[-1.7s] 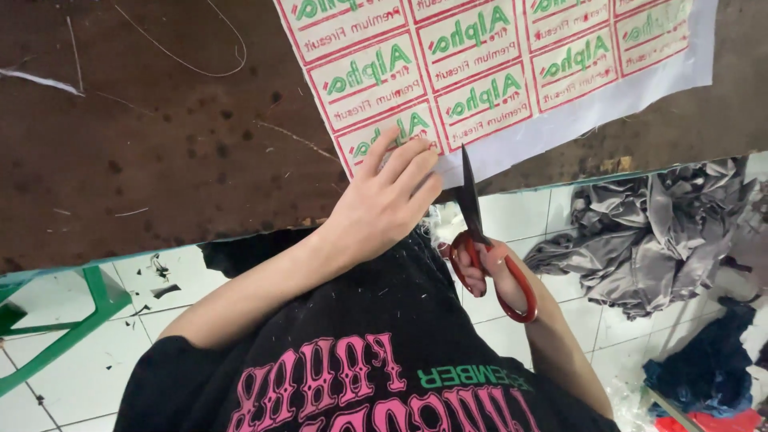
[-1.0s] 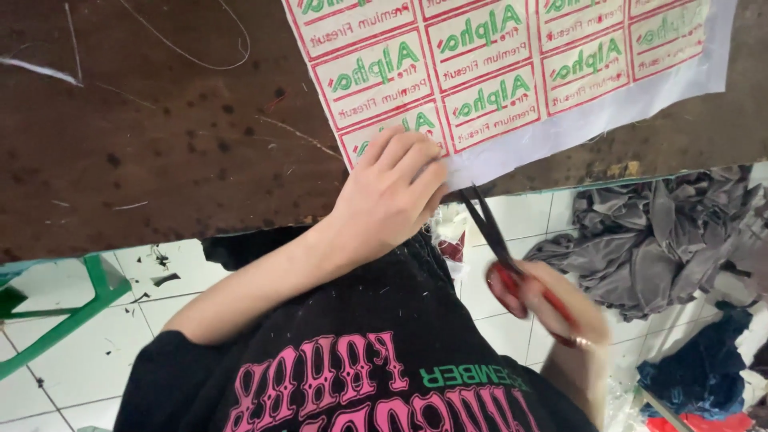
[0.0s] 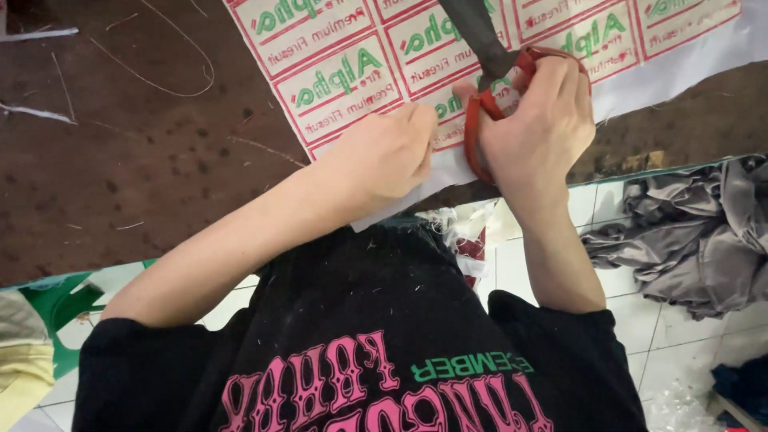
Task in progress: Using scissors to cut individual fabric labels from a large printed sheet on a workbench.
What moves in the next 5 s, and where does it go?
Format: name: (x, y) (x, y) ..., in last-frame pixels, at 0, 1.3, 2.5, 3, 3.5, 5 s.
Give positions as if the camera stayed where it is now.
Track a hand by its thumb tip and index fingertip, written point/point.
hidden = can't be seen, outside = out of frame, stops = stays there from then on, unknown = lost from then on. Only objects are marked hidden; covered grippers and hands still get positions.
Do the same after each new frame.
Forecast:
red-handled scissors: (500, 70) (505, 79) (489, 97) (451, 122) (446, 110) (440, 91)
left hand: (423, 147)/(417, 149) (453, 161)/(427, 139) (415, 100)/(399, 99) (391, 129)/(390, 118) (386, 98)/(389, 87) outside
right hand: (451, 81)/(526, 88) (453, 91)/(532, 90) (449, 115)/(521, 106) (419, 149)/(478, 130) (422, 131)/(476, 127) (405, 128)/(483, 114)

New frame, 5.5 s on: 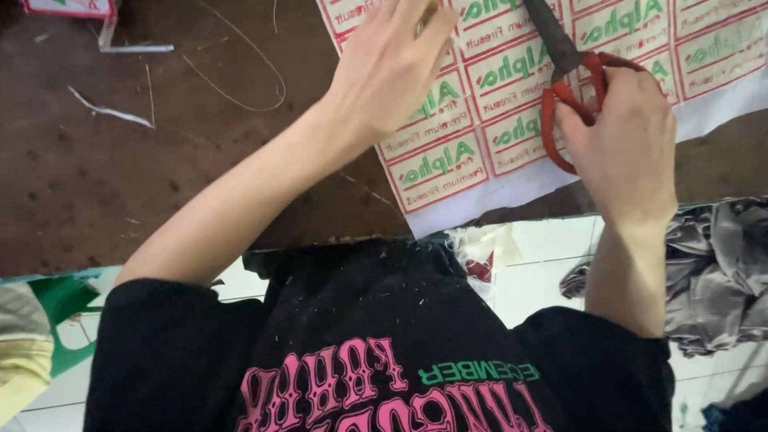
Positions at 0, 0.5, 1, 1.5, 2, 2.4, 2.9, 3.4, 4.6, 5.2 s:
red-handled scissors: (569, 62) (577, 44) (551, 35) stops
large white sheet of red and green labels: (514, 92) (510, 90) (460, 52) stops
right hand: (562, 102)/(600, 83) (565, 82)/(604, 72) (447, 115)/(450, 122) (454, 42)/(455, 48) (435, 117)/(442, 114) (437, 113)/(451, 106) (444, 85)/(436, 78) (447, 0)/(458, 5) outside (427, 81)/(438, 86)

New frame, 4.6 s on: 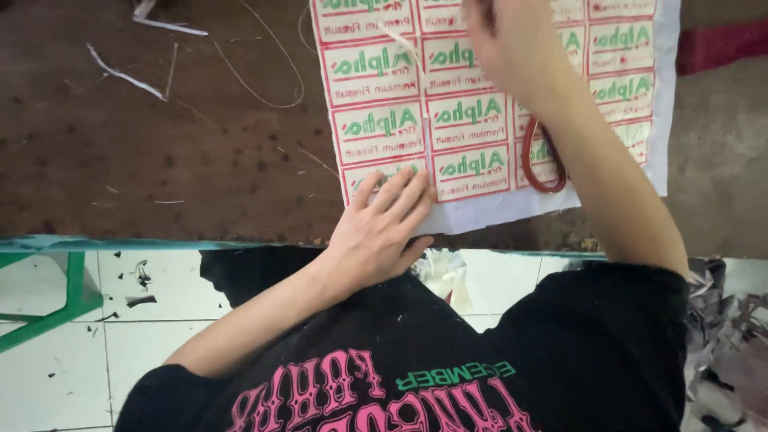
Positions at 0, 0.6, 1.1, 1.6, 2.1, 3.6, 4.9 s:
thin cream strip of backing: (404, 43) (404, 43) (404, 43) (389, 47) (472, 24) stops
left hand: (431, 238)/(431, 188) (434, 225)/(437, 172) stops
right hand: (458, 15)/(459, 24) (426, 108)/(434, 114) (450, 19)/(438, 19) (415, 78)/(424, 72) outside (418, 68)/(425, 60) unknown

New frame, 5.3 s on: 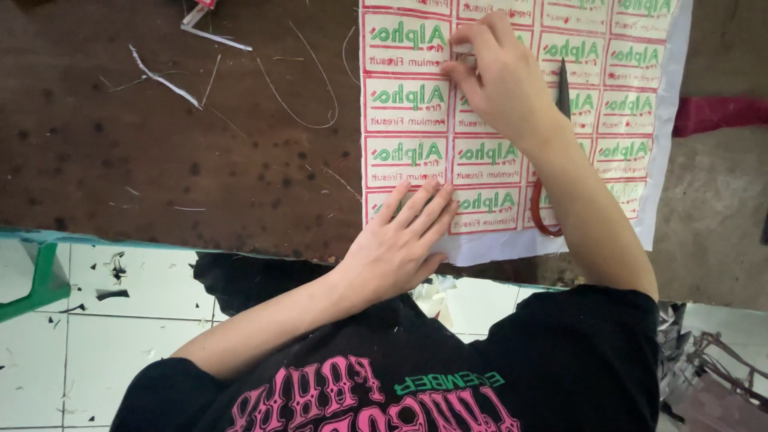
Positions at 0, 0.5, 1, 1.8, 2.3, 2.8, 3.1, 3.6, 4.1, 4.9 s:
right hand: (447, 62)/(456, 41) outside (457, 16)/(464, 21) (455, 9)/(462, 5) outside outside outside outside outside outside

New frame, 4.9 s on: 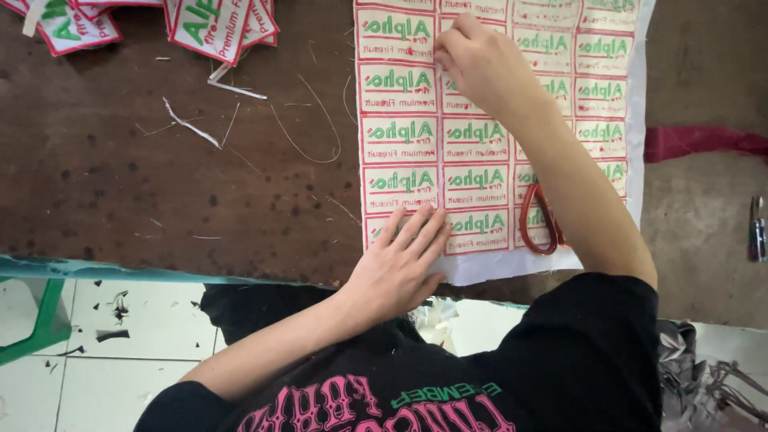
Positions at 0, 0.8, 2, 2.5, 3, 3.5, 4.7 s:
right hand: (438, 52)/(442, 50) (459, 35)/(455, 41) (445, 11)/(445, 11) outside outside outside outside

